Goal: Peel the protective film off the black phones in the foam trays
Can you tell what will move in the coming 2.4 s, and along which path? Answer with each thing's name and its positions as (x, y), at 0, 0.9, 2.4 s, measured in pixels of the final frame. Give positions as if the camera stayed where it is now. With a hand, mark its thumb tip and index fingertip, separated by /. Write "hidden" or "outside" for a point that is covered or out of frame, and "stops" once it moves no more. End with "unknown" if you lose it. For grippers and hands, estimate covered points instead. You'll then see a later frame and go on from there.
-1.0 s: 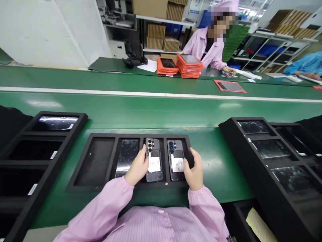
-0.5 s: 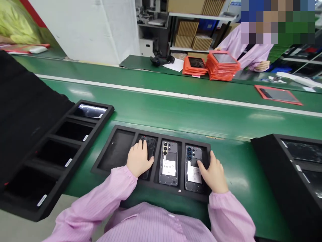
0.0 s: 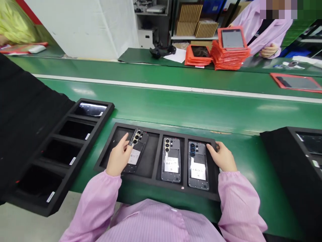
black phone with gold camera rings: (135, 151) (145, 154) (145, 154)
four-slot black foam tray: (158, 160) (161, 158) (158, 153)
left hand: (131, 146)/(130, 134) (134, 122)/(132, 127) (129, 122)/(128, 128)
right hand: (207, 145)/(212, 144) (219, 145)/(226, 140) unknown

